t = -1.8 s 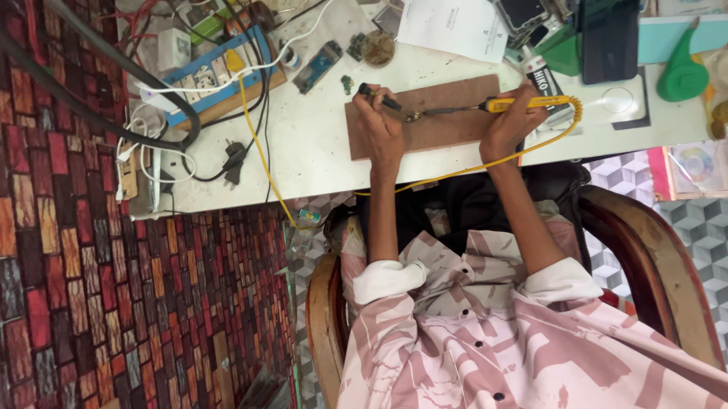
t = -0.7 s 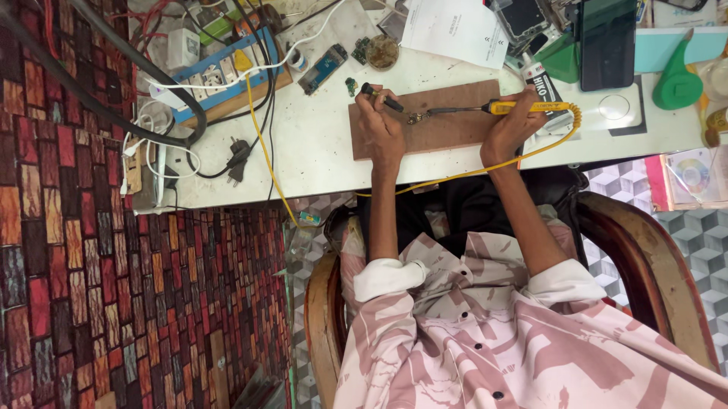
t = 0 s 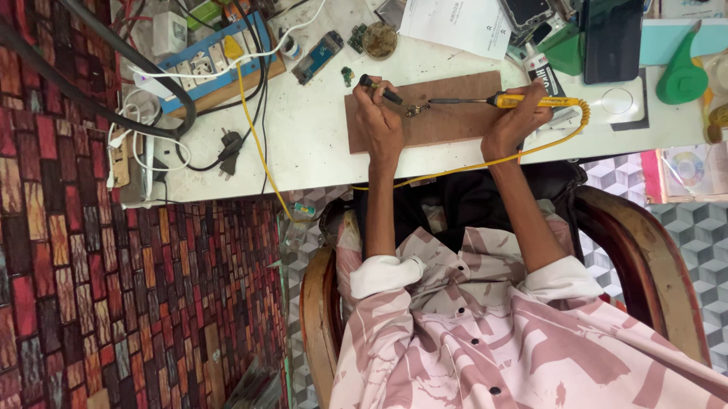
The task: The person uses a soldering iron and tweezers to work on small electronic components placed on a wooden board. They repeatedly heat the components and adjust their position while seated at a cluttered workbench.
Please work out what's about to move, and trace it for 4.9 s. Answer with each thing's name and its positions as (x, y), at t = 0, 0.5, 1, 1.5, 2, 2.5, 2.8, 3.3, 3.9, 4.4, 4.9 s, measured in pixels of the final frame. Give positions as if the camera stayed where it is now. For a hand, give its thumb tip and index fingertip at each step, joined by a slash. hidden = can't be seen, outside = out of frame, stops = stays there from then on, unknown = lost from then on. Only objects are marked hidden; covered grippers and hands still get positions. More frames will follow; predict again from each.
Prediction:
yellow soldering iron: (512, 101) (508, 101) (506, 101) (504, 102) (502, 88) (494, 96) (499, 96) (501, 97) (505, 100) (507, 99) (499, 98)
left hand: (377, 99)/(378, 78) (375, 99)/(376, 76) (375, 99)/(376, 77) (374, 99)/(376, 78) (376, 106)/(375, 78) (385, 86)/(385, 68) (375, 86)/(381, 67) (381, 85)/(387, 68) (377, 84)/(382, 65) (380, 89)/(383, 67) (384, 84)/(386, 64)
right hand: (540, 82)/(514, 100) (540, 81)/(516, 99) (537, 83)/(513, 101) (535, 81)/(512, 100) (533, 69)/(507, 90) (525, 72)/(504, 86) (530, 74)/(507, 90) (533, 78)/(507, 94) (539, 80)/(512, 97) (537, 82)/(511, 95) (525, 82)/(504, 94)

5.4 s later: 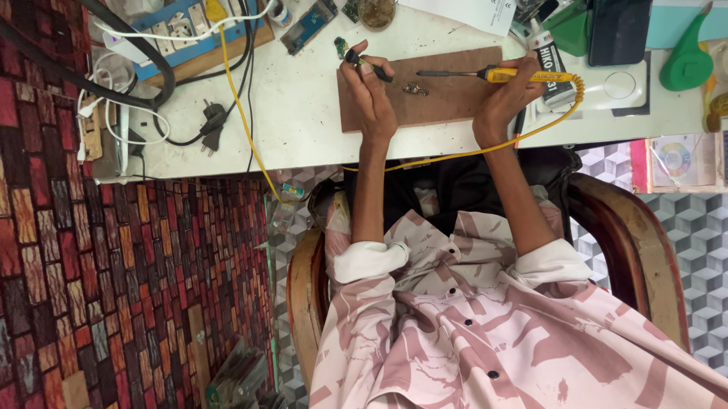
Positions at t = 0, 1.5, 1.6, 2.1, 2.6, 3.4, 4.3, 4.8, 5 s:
black-handled hand tool: (370, 67) (383, 68) (383, 68) (383, 68) (384, 67) (386, 63) (384, 68) (391, 68) (389, 66)
left hand: (365, 64)/(370, 40) (379, 66)/(381, 45) (380, 65)/(383, 45) (380, 65)/(383, 46) (383, 65)/(385, 47) (385, 63)/(386, 41) (380, 64)/(384, 43) (389, 64)/(392, 47) (387, 63)/(390, 45)

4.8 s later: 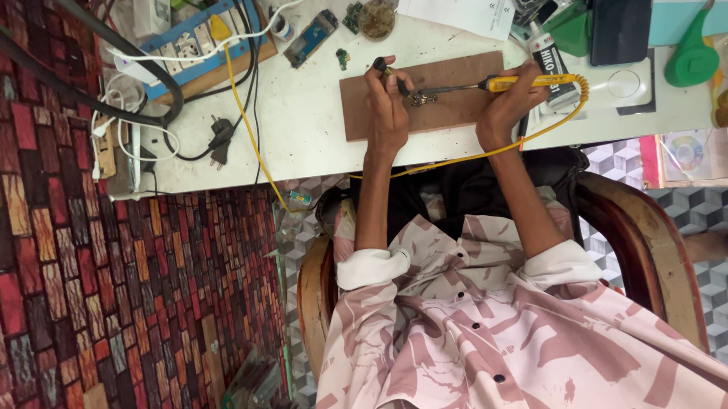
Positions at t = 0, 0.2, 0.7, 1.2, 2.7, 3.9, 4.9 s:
yellow soldering iron: (502, 84) (500, 87) (500, 85) (493, 87) (493, 87) (461, 103) (505, 54)
right hand: (531, 65)/(511, 84) (533, 64)/(513, 82) (523, 67)/(514, 75) (513, 67)/(503, 80) (518, 65)/(506, 84) (464, 79)/(476, 109) (529, 46)/(513, 55)

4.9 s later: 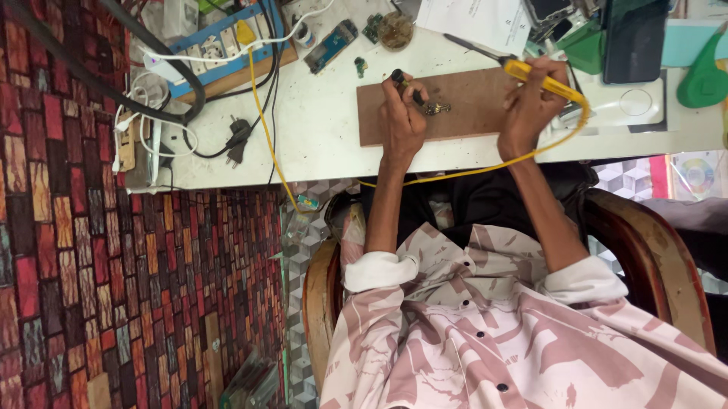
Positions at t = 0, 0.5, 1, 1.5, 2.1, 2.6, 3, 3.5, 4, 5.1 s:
yellow soldering iron: (520, 69) (472, 29) (458, 38) (458, 40) (502, 27) (536, 84) (523, 83) (510, 85) stops
right hand: (544, 62)/(528, 71) (487, 19)/(475, 24) (460, 35)/(452, 32) (461, 36)/(453, 34) (514, 28)/(507, 17) (564, 69)/(545, 83) (550, 66)/(530, 78) (533, 66)/(517, 82) stops

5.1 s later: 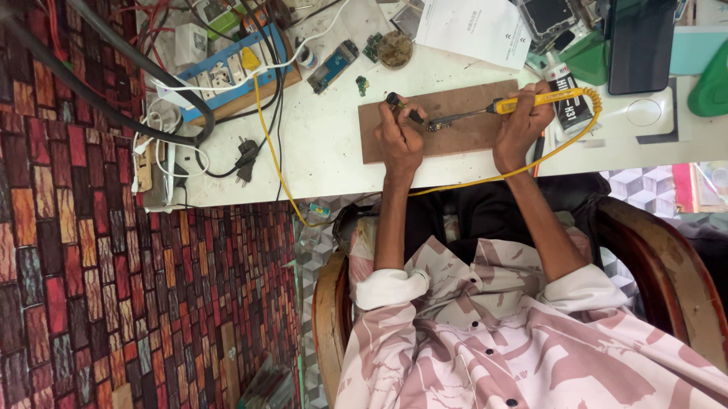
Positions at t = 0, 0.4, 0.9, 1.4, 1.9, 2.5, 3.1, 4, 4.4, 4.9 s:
yellow soldering iron: (508, 106) (508, 106) (493, 116) (480, 119) (474, 121) (490, 120) (481, 61) (443, 53) stops
right hand: (530, 85)/(520, 101) (529, 86)/(518, 105) (504, 98)/(505, 118) (477, 105)/(494, 126) (468, 106)/(476, 117) (498, 102)/(507, 127) (489, 54)/(488, 63) (443, 60)/(443, 47) (440, 66)/(438, 48) (440, 66)/(440, 47)

